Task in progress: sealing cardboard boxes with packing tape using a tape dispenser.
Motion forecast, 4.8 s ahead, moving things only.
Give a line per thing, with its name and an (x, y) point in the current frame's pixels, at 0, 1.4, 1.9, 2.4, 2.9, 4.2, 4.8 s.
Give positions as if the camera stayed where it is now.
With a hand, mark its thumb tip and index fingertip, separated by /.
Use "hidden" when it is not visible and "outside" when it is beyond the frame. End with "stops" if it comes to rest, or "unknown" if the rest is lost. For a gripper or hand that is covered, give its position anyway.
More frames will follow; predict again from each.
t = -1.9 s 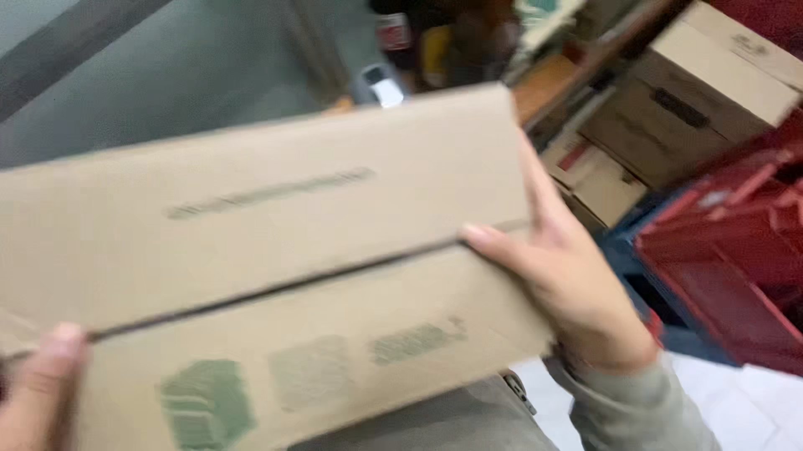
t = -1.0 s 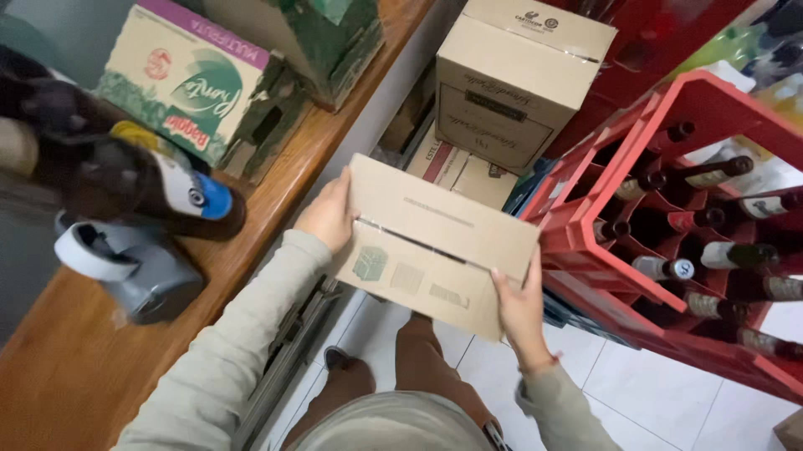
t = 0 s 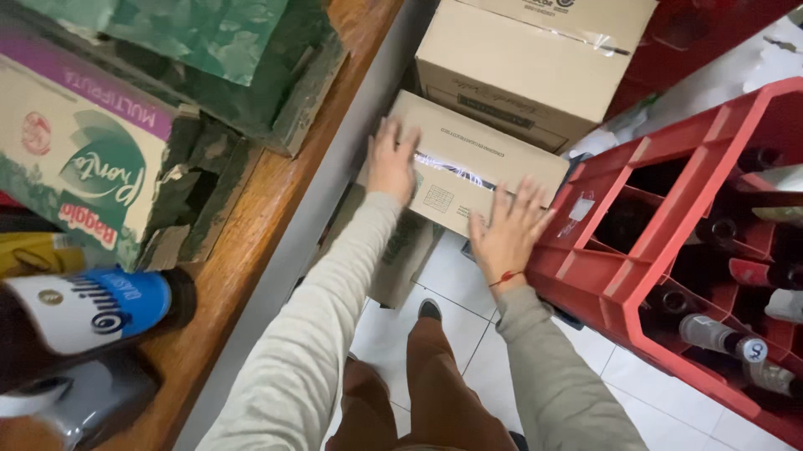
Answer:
left hand: (410, 152)/(418, 127) outside outside outside unknown
right hand: (473, 211)/(501, 181) outside outside outside outside outside unknown

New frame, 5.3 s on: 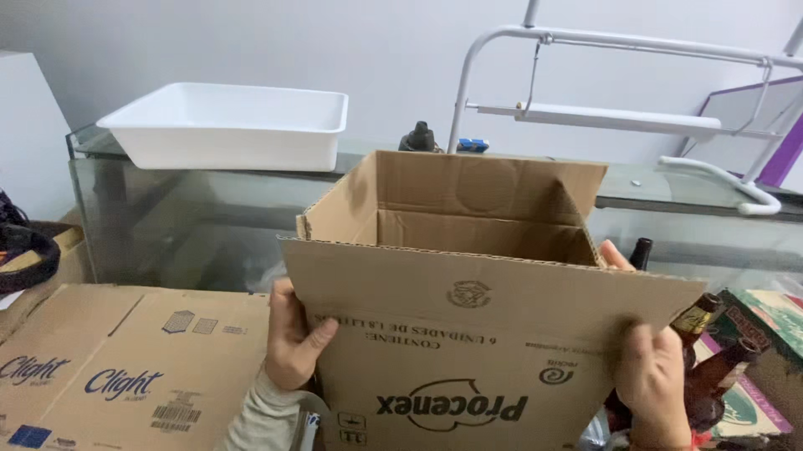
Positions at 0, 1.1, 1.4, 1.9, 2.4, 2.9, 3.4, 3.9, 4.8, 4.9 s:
Procenex cardboard box: (464, 313) (463, 319) (478, 322) (474, 332) (463, 346) (473, 340) (492, 356) (498, 358) (494, 369) (492, 372)
left hand: (330, 319)/(317, 287) (281, 295)/(338, 218) (369, 297)/(362, 223) (352, 314)/(370, 233) (343, 339)/(350, 259) (359, 348)/(404, 302) (311, 391)/(406, 341) (389, 408)/(412, 361) (412, 365)/(404, 291) (419, 360)/(408, 304)
right hand: (641, 309)/(612, 255) (646, 384)/(616, 369) (662, 398)/(634, 396) (633, 379)/(606, 386) (551, 246)/(536, 224) (542, 253)/(538, 215) outside/(618, 340) outside/(632, 357) (583, 364)/(573, 321) (584, 408)/(568, 340)

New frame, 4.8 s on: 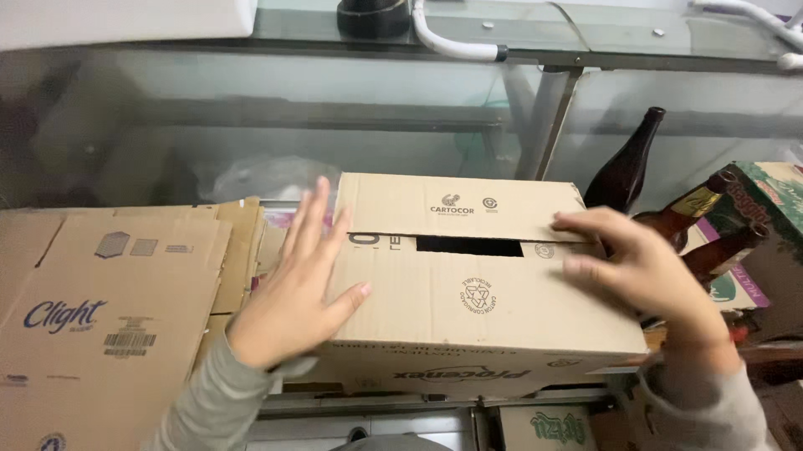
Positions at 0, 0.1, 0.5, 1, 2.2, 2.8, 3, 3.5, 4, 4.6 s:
Procenex cardboard box: (467, 276) (465, 278) (456, 283) (445, 282) (418, 278) (336, 282) (318, 283) stops
strip of clear tape: hidden hidden hidden hidden hidden hidden hidden hidden (579, 351) (577, 389)
left hand: (366, 287)/(349, 202) (375, 281)/(360, 215) (365, 284)/(367, 230) (363, 268)/(359, 215) (325, 264)/(329, 240) (550, 308)/(553, 271) (650, 384)/(644, 342) (575, 366)/(570, 326) (560, 336)/(557, 321) (552, 336)/(560, 324)
right hand: (564, 269)/(557, 220) (561, 318)/(551, 244) (542, 368)/(564, 249) (565, 300)/(584, 224) (533, 302)/(547, 243) (619, 308)/(607, 265) (592, 318)/(588, 297) (571, 303)/(589, 287) (585, 364)/(595, 348) (585, 442)/(581, 428)

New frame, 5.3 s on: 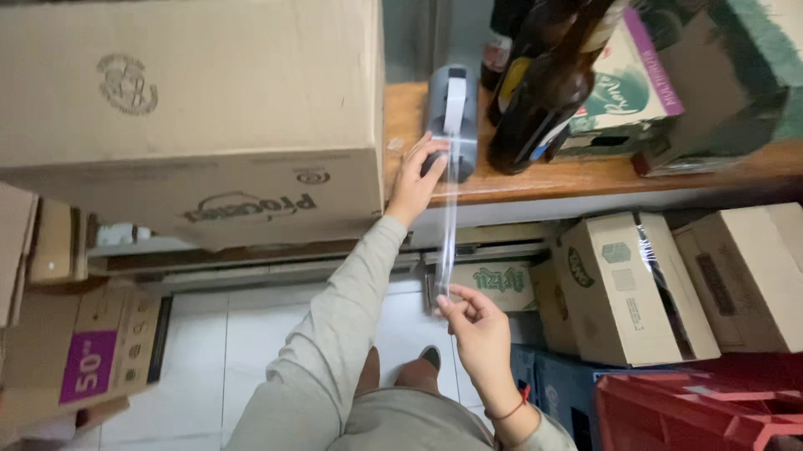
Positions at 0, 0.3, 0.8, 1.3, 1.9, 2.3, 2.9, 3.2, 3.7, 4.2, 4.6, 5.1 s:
strip of clear tape: (449, 225) (440, 228) (442, 227) (444, 232) (439, 249) (537, 352) (577, 411) (567, 393) (616, 448) (549, 350) (386, 331) outside
left hand: (443, 158)/(448, 151) (455, 162)/(448, 148) (457, 165)/(446, 151) (458, 167)/(444, 152) (456, 174)/(448, 152) (467, 280)/(523, 327) (483, 282)/(528, 274) (475, 335)/(501, 347) (487, 271)/(566, 319) (463, 362)/(469, 320) (224, 356)/(268, 306) outside
right hand: (442, 300)/(446, 288) (439, 299)/(442, 291) (438, 291)/(440, 284) (440, 295)/(441, 289) (438, 305)/(438, 301) (543, 343)/(547, 365) (588, 346)/(609, 378) (623, 332)/(648, 370) (597, 372)/(616, 402) (628, 318)/(628, 346) (524, 293)/(514, 241) (329, 71)/(314, 35)

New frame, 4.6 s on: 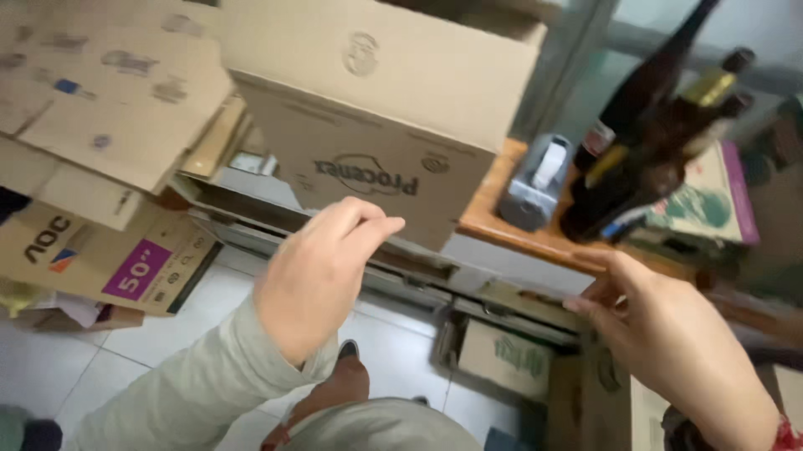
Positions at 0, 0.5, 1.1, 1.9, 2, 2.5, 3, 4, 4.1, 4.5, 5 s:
strip of clear tape: (483, 261) (365, 36) (384, 32) (378, 27) (380, 29) (381, 33) (384, 38) (390, 48) (389, 40) (401, 26) (401, 26)
left hand: (347, 246)/(393, 223) (210, 2)/outside outside outside outside outside outside outside outside outside (444, 287)/(473, 265)
right hand: (577, 310)/(581, 267) (498, 88)/(497, 63) (505, 73)/(517, 77) (477, 64)/(487, 69) (479, 67)/(491, 72) (479, 74)/(488, 83) (493, 77)/(499, 85) (524, 108)/(532, 83) (538, 104)/(542, 62) (594, 185)/(607, 171) (551, 197)/(569, 201)

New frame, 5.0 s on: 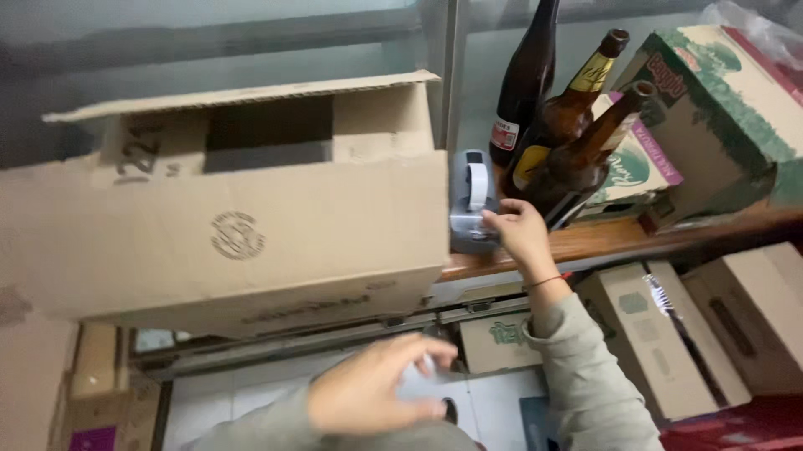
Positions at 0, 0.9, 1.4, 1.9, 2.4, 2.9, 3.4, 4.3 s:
strip of clear tape: hidden (506, 287) (508, 323) (508, 327) (493, 321) (500, 328) (505, 339) (611, 401)
left hand: (441, 412)/(456, 360) (493, 263)/(483, 249) (481, 247)/(481, 235) (475, 238)/(481, 234) (489, 242)/(480, 233) (490, 245)/(477, 236) (484, 246)/(479, 235) (470, 322)/(499, 320)
right hand: (483, 213)/(499, 205) (514, 302)/(521, 285) (529, 394)/(525, 380) (533, 430)/(531, 408) (516, 421)/(513, 407) (519, 422)/(516, 408) (531, 422)/(525, 406) (676, 426)/(687, 429)

